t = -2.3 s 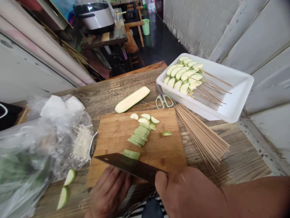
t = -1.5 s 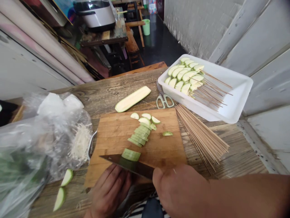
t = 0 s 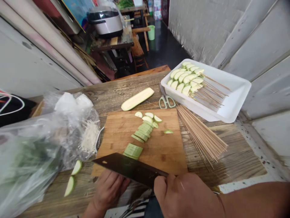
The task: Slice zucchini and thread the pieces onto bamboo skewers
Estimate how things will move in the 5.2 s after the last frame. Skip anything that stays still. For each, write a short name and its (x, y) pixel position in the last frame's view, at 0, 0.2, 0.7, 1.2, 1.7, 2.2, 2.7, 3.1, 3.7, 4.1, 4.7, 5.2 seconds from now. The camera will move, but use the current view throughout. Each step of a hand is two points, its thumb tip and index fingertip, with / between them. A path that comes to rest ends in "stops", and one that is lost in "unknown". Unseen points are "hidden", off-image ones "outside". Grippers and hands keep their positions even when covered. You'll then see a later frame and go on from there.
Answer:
cleaver with wooden handle: (134, 170) (134, 171) (133, 163) (132, 176) (132, 172) (133, 164) (132, 178) (131, 177) (130, 178) (130, 176) (135, 164) (135, 174)
left hand: (126, 174)/(126, 177) (126, 175)/(125, 181) (128, 170)/(131, 168) (121, 180)/(119, 186) (125, 176)/(126, 177) (118, 186)/(128, 169) (113, 187)/(125, 181) (111, 186)/(123, 182) (110, 189)/(124, 182) (112, 187)/(125, 179) (114, 179)/(127, 170) (114, 184)/(125, 176)
right hand: (160, 186)/(165, 191) (160, 189)/(166, 194) (162, 186)/(160, 181) (159, 190)/(165, 196) (156, 194)/(162, 193) (170, 189)/(159, 179) (157, 197)/(164, 201) (157, 196)/(165, 205) (156, 194)/(161, 197) (152, 193)/(159, 197) (170, 185)/(167, 187) (158, 193)/(166, 198)

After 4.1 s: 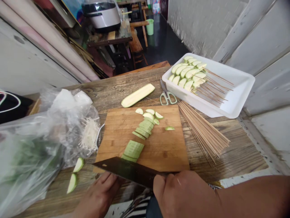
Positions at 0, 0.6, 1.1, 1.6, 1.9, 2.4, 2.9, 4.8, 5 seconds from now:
cleaver with wooden handle: (134, 173) (137, 161) (138, 170) (136, 163) (137, 167) (137, 175) (135, 165) (133, 178) (132, 171)
left hand: (115, 183)/(128, 176) (117, 176)/(130, 166) (117, 181)/(128, 173) (117, 180)/(128, 170) (118, 180)/(128, 171) (116, 182)/(126, 176) (115, 182)/(129, 171) (115, 186)/(122, 178) unknown
right hand: (156, 189)/(163, 192) (173, 181)/(171, 183) (162, 188)/(171, 194) (166, 185)/(167, 184) (166, 191)/(168, 189) (159, 192)/(169, 196) (172, 191)/(165, 185) (160, 199)/(166, 201) (165, 195)/(162, 189)

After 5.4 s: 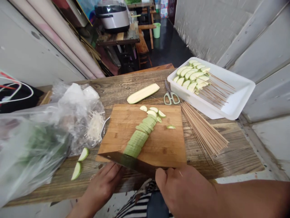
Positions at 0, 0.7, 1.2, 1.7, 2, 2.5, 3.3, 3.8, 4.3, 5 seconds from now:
cleaver with wooden handle: (135, 164) (134, 162) (134, 167) (139, 165) (141, 168) (140, 171) (153, 153) (157, 153) (158, 159) (164, 173)
half-moon zucchini slice: hidden hidden hidden hidden hidden hidden hidden (137, 137) (134, 152) (135, 140)
left hand: (119, 176)/(126, 170) (118, 176)/(129, 165) (120, 174)/(128, 164) (121, 173)/(127, 166) (121, 173)/(127, 164) (120, 173)/(130, 164) (122, 170)/(125, 163) (121, 168)/(119, 161) (127, 167)/(128, 154) (130, 148)/(132, 140)
right hand: (164, 188)/(166, 185) (171, 184)/(163, 176) (173, 188)/(165, 181) (174, 182)/(165, 173) (175, 185)/(168, 181) (172, 186)/(168, 185) (184, 180)/(185, 180) (189, 166)/(186, 164) (184, 165)/(179, 156) (192, 171)/(191, 164)

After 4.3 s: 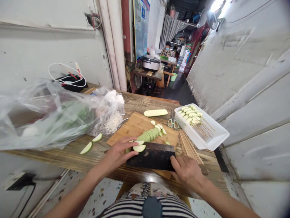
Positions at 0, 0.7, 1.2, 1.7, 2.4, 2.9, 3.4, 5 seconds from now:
cleaver with wooden handle: (155, 157) (158, 167) (148, 121) (134, 109) hidden hidden (117, 120) (117, 120)
half-moon zucchini slice: (139, 148) (140, 142) (137, 137) (137, 137) (137, 137) hidden hidden hidden
left hand: (136, 152)/(139, 145) (138, 143)/(141, 139) (131, 143)/(134, 138) (130, 146)/(131, 139) (131, 147)/(132, 139) (131, 150)/(132, 144) (132, 149)/(133, 140) (167, 192)/(171, 185)
right hand: (172, 168)/(171, 159) (178, 170)/(178, 166) (160, 129)/(161, 125) (141, 116)/(144, 112) unknown

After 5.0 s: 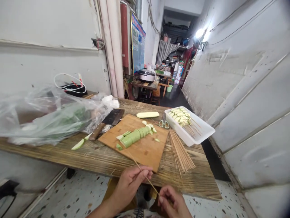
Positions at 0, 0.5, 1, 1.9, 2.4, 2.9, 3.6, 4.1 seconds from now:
bamboo skewer: (147, 179) (159, 175) (154, 180) (156, 169) (145, 171) (146, 172) (147, 172) (150, 164)
half-moon zucchini slice: (120, 137) (120, 137) (120, 137) (114, 136) (130, 145) (132, 143) (134, 143) (142, 140)
left hand: (148, 173)/(154, 170) (124, 147)/(118, 135) (123, 137)/(122, 132) (114, 136)/(113, 132) (130, 141)/(132, 137) (132, 140)/(134, 136) (133, 140)/(137, 137) (142, 136)/(145, 136)
right hand: (159, 195)/(160, 200) (165, 187)/(160, 188) (160, 194)/(156, 198) (160, 180)/(155, 178) (150, 185)/(145, 176) (153, 188)/(145, 174) (153, 186)/(148, 170) (153, 175)/(146, 164)

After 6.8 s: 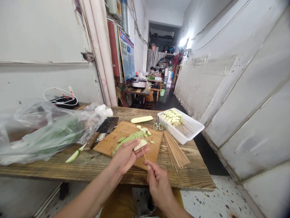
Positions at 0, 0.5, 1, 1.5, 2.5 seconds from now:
bamboo skewer: (147, 162) (150, 161) (149, 169) (153, 167) (140, 169)
half-moon zucchini slice: (141, 144) (147, 154) (147, 161) (152, 165) (143, 174)
half-moon zucchini slice: hidden hidden hidden (118, 152) (124, 140)
left hand: (140, 140)/(143, 140) (146, 149)/(149, 147) (147, 157)/(149, 155) (125, 152)/(114, 146) (121, 139)/(129, 136)
right hand: (147, 167)/(141, 164) (147, 160)/(142, 166) (148, 170)/(143, 176) (153, 171)/(149, 174) (147, 182)/(141, 188)

